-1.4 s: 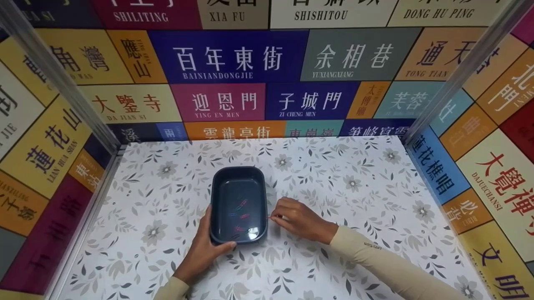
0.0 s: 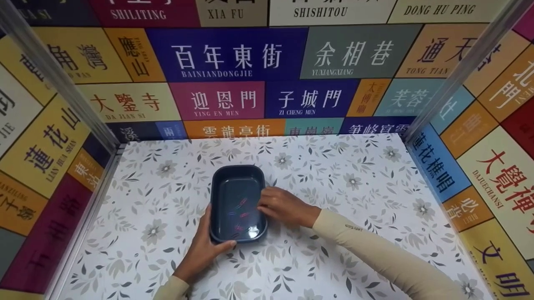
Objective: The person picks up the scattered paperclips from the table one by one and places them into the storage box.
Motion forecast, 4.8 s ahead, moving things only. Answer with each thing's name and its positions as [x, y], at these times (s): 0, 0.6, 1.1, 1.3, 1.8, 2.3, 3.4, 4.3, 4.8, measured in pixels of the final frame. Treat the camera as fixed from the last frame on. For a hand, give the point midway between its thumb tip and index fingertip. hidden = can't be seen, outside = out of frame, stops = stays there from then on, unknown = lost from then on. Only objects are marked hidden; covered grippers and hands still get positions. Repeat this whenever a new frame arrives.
small colored paperclip: [255, 208] [250, 207] [244, 205] [242, 207] [239, 210] hidden hidden hidden hidden
right hand: [263, 205] [259, 203] [251, 202] [249, 205] [246, 206] [241, 207] [237, 212] [244, 206] [260, 205]

